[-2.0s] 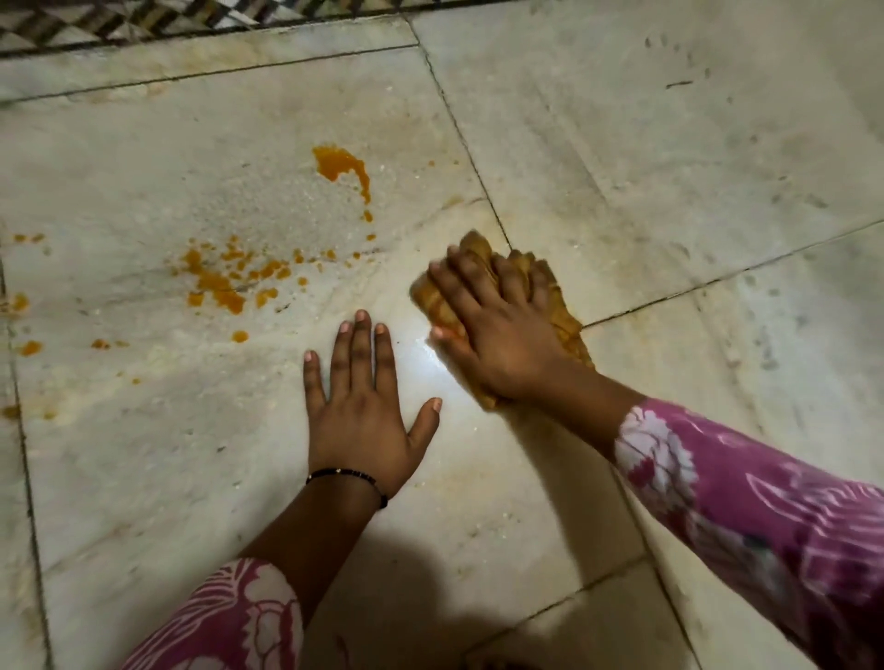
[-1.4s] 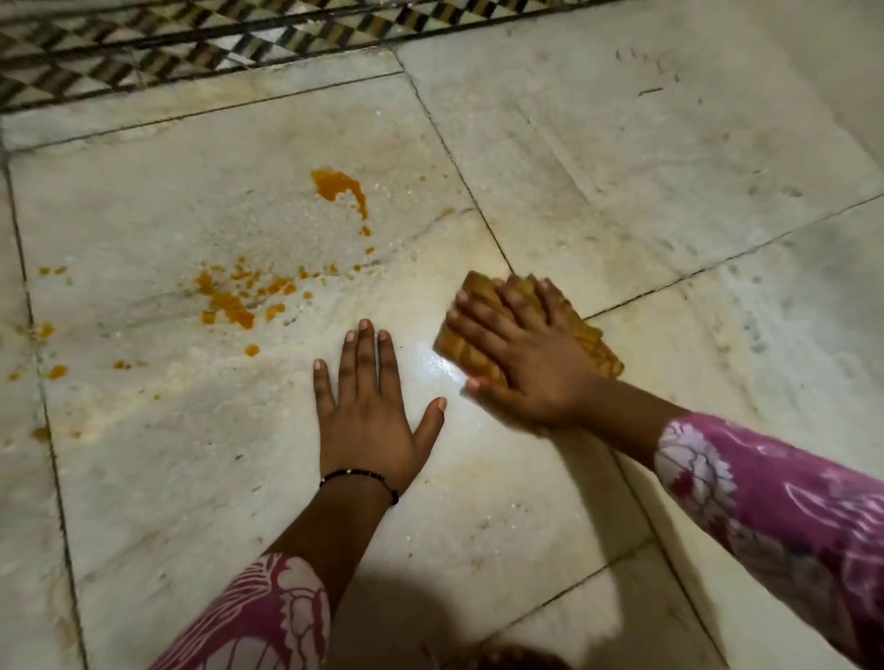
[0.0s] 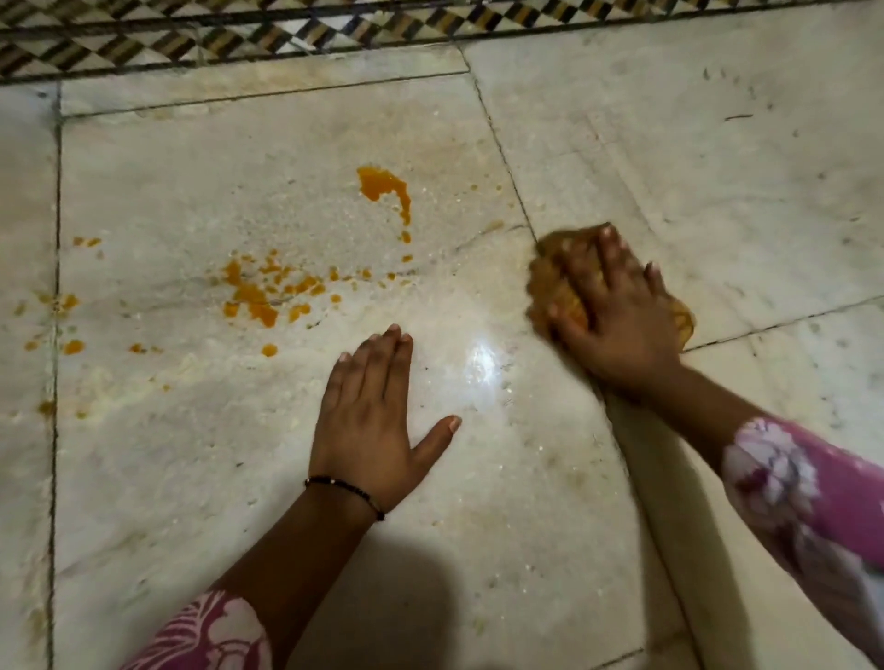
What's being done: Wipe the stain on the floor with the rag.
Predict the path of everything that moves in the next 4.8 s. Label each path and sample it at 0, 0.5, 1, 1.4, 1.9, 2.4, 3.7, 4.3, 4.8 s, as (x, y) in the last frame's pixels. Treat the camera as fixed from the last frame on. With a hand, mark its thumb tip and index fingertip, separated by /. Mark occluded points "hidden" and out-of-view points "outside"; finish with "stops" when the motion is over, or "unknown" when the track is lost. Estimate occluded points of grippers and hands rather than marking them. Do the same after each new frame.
mustard-yellow patterned rag: (608, 301) (546, 256) (520, 236) (468, 186) (470, 228) (485, 241) (518, 251) (492, 233) (502, 223)
left hand: (453, 410)/(402, 338) (455, 408)/(402, 329) (455, 408)/(402, 330) (455, 410)/(403, 332) (457, 406)/(407, 329) (385, 453)/(416, 319) (413, 410)/(405, 318) (415, 412)/(405, 319) (421, 408)/(407, 325)
right hand: (550, 307)/(570, 239) (521, 281)/(499, 235) (493, 262)/(473, 222) (424, 185)/(419, 161) (432, 240)/(414, 204) (439, 254)/(425, 217) (483, 270)/(462, 230) (439, 237)/(423, 225) (451, 227)/(441, 196)

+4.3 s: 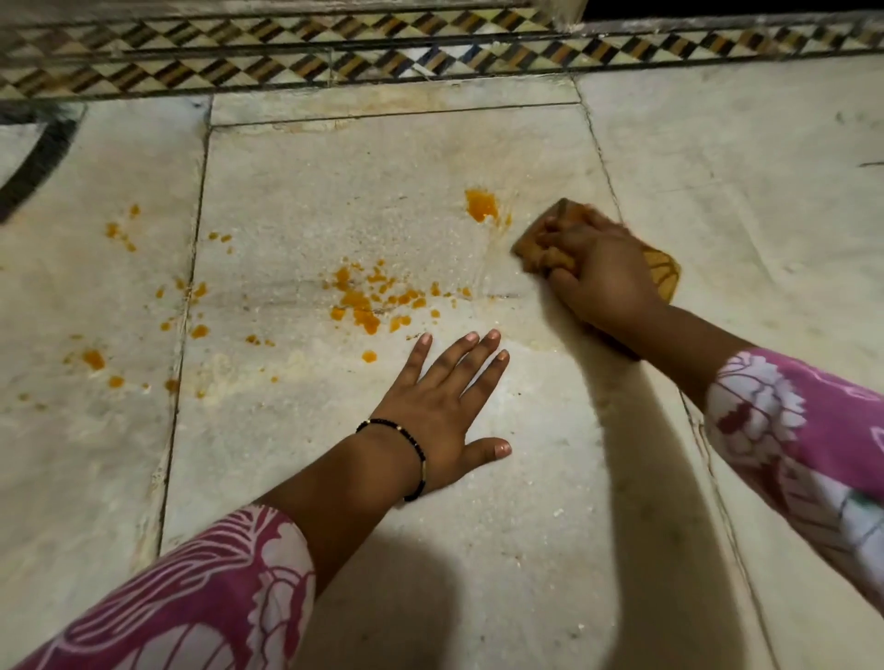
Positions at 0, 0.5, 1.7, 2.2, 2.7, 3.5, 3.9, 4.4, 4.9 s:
mustard-yellow patterned rag: (599, 265) (609, 256) (457, 355) (566, 215) (499, 308) (527, 318) (556, 295) (501, 342) (399, 400)
left hand: (512, 439)/(506, 343) (512, 435)/(503, 349) (419, 445)/(360, 381) (448, 460)/(381, 388) (447, 460)/(381, 386) (446, 457)/(381, 383) (448, 456)/(381, 381) (439, 456)/(355, 380) (365, 481)/(286, 392)
right hand: (546, 265)/(525, 250) (557, 256)/(545, 224) (414, 392)/(388, 369) (520, 207)/(503, 210) (505, 405)/(493, 305) (527, 246)/(570, 221) (512, 290)/(510, 230) (470, 360)/(436, 300) (375, 433)/(324, 386)

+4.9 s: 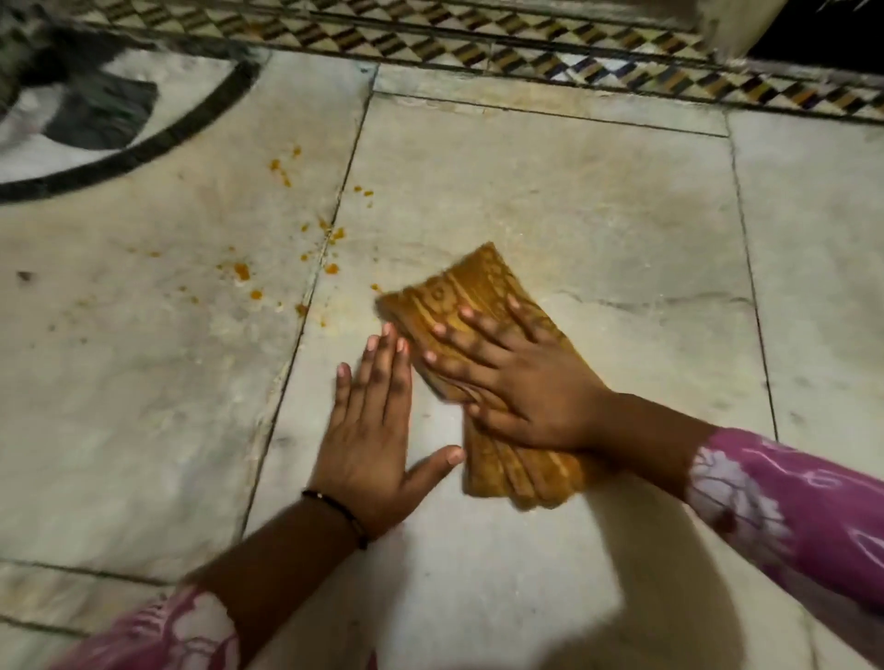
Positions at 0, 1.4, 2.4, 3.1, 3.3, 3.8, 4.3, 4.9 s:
mustard-yellow patterned rag: (497, 376) (517, 359) (620, 393) (527, 402) (437, 345) (406, 490) (412, 449) (403, 453)
left hand: (463, 437)/(406, 340) (410, 413)/(428, 314) (329, 478)/(345, 374) (249, 468)/(256, 378) (246, 466)/(257, 380) (250, 457)/(247, 365) stops
right hand: (469, 400)/(432, 346) (458, 347)/(483, 288) (570, 348)/(622, 308) (480, 357)/(531, 314) (379, 307)/(416, 259) (323, 445)/(360, 374) (353, 405)/(349, 348) (328, 415)/(342, 348)

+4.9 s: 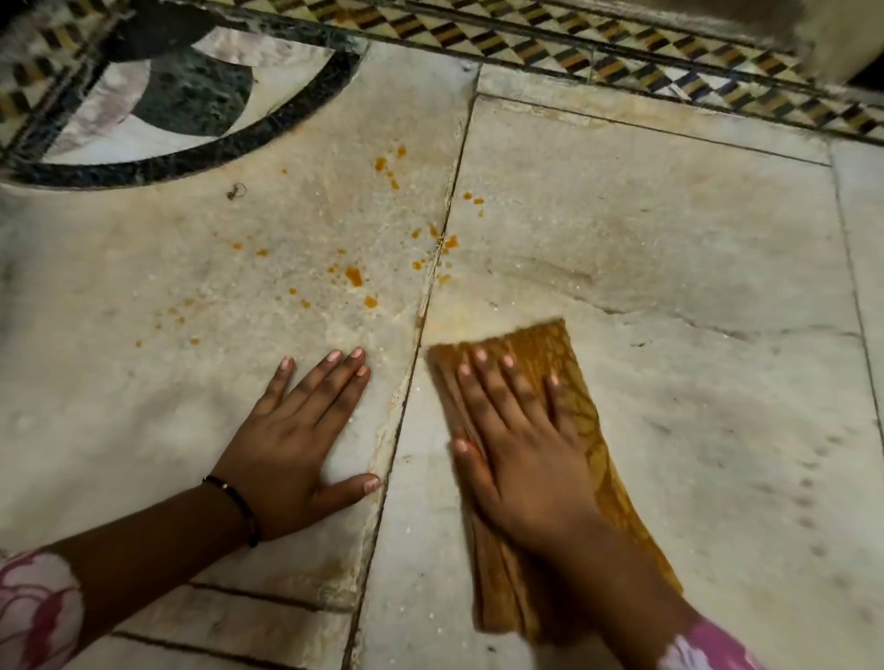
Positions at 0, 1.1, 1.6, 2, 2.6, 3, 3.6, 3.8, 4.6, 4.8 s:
mustard-yellow patterned rag: (541, 477) (568, 372) (616, 395) (599, 492) (561, 385) (549, 258) (485, 292) (552, 381) (636, 354) (552, 375)
left hand: (379, 473)/(362, 372) (378, 468)/(362, 372) (378, 471)/(363, 372) (377, 473)/(364, 371) (359, 376)/(317, 287) (361, 374)/(316, 289) (356, 372)/(310, 282) (354, 371)/(307, 282) (354, 372)/(321, 290) (355, 371)/(323, 292)
right hand: (460, 433)/(468, 364) (504, 315)/(537, 262) (556, 338)/(582, 279) (524, 447)/(521, 381) (498, 343)/(493, 295) (488, 205)/(499, 165) (407, 262)/(399, 217) (475, 360)/(462, 311) (572, 284)/(605, 242) (465, 339)/(478, 278)

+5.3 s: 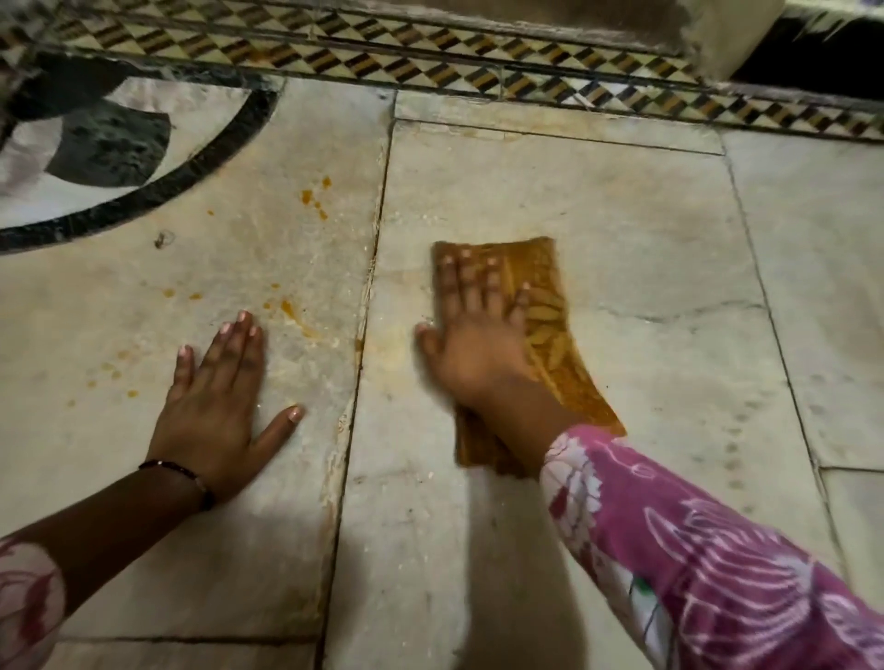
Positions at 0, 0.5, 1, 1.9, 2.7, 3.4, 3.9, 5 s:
mustard-yellow patterned rag: (517, 356) (521, 397) (468, 429) (403, 258) (411, 396) (424, 248) (350, 219) (426, 338)
left hand: (299, 399)/(256, 326) (297, 398)/(254, 326) (299, 402)/(216, 321) (244, 377)/(135, 314) (243, 382)/(140, 320) (244, 382)/(138, 317) (235, 375)/(123, 312) (151, 353)/(91, 314)
right hand: (425, 319)/(455, 255) (443, 351)/(450, 296) (387, 419)/(374, 366) (322, 236)/(323, 193) (335, 409)/(311, 369) (356, 214)/(354, 179) (268, 196)/(266, 159) (369, 336)/(343, 303)

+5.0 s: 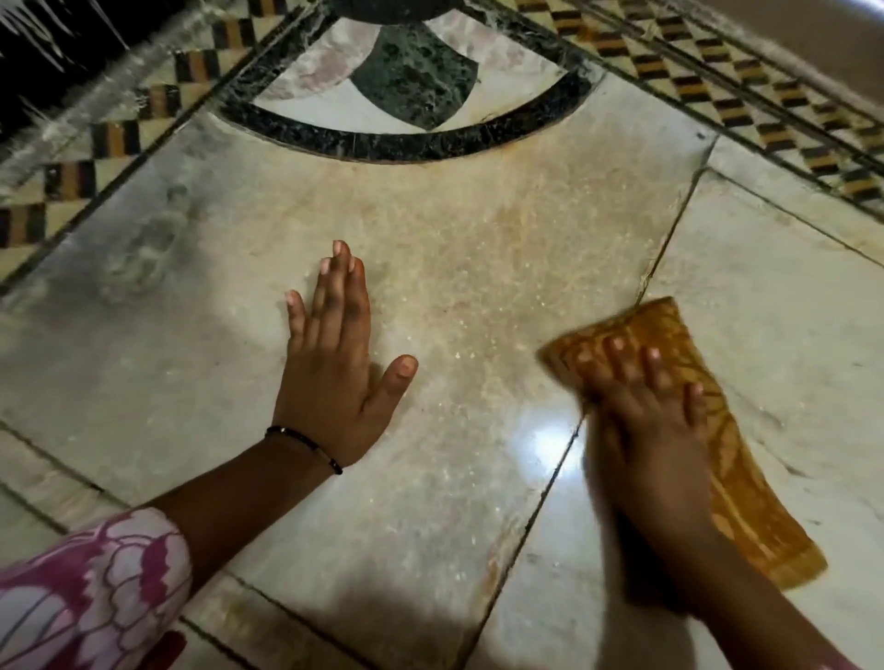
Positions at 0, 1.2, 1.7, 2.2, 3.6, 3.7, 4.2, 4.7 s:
mustard-yellow patterned rag: (674, 449) (623, 414) (556, 383) (475, 312) (388, 348) (453, 404) (521, 355) (592, 312)
left hand: (418, 340)/(361, 258) (298, 366)/(229, 290) (305, 365)/(226, 280) (325, 384)/(219, 283) (331, 409)/(216, 277) (340, 446)/(258, 292) (346, 457)/(315, 327) (357, 448)/(322, 327)
right hand: (598, 406)/(580, 353) (552, 373)/(531, 324) (494, 377)/(452, 336) (402, 315)/(359, 288) (317, 377)/(255, 350) (386, 457)/(316, 432) (446, 367)/(415, 320) (484, 272)/(499, 221)

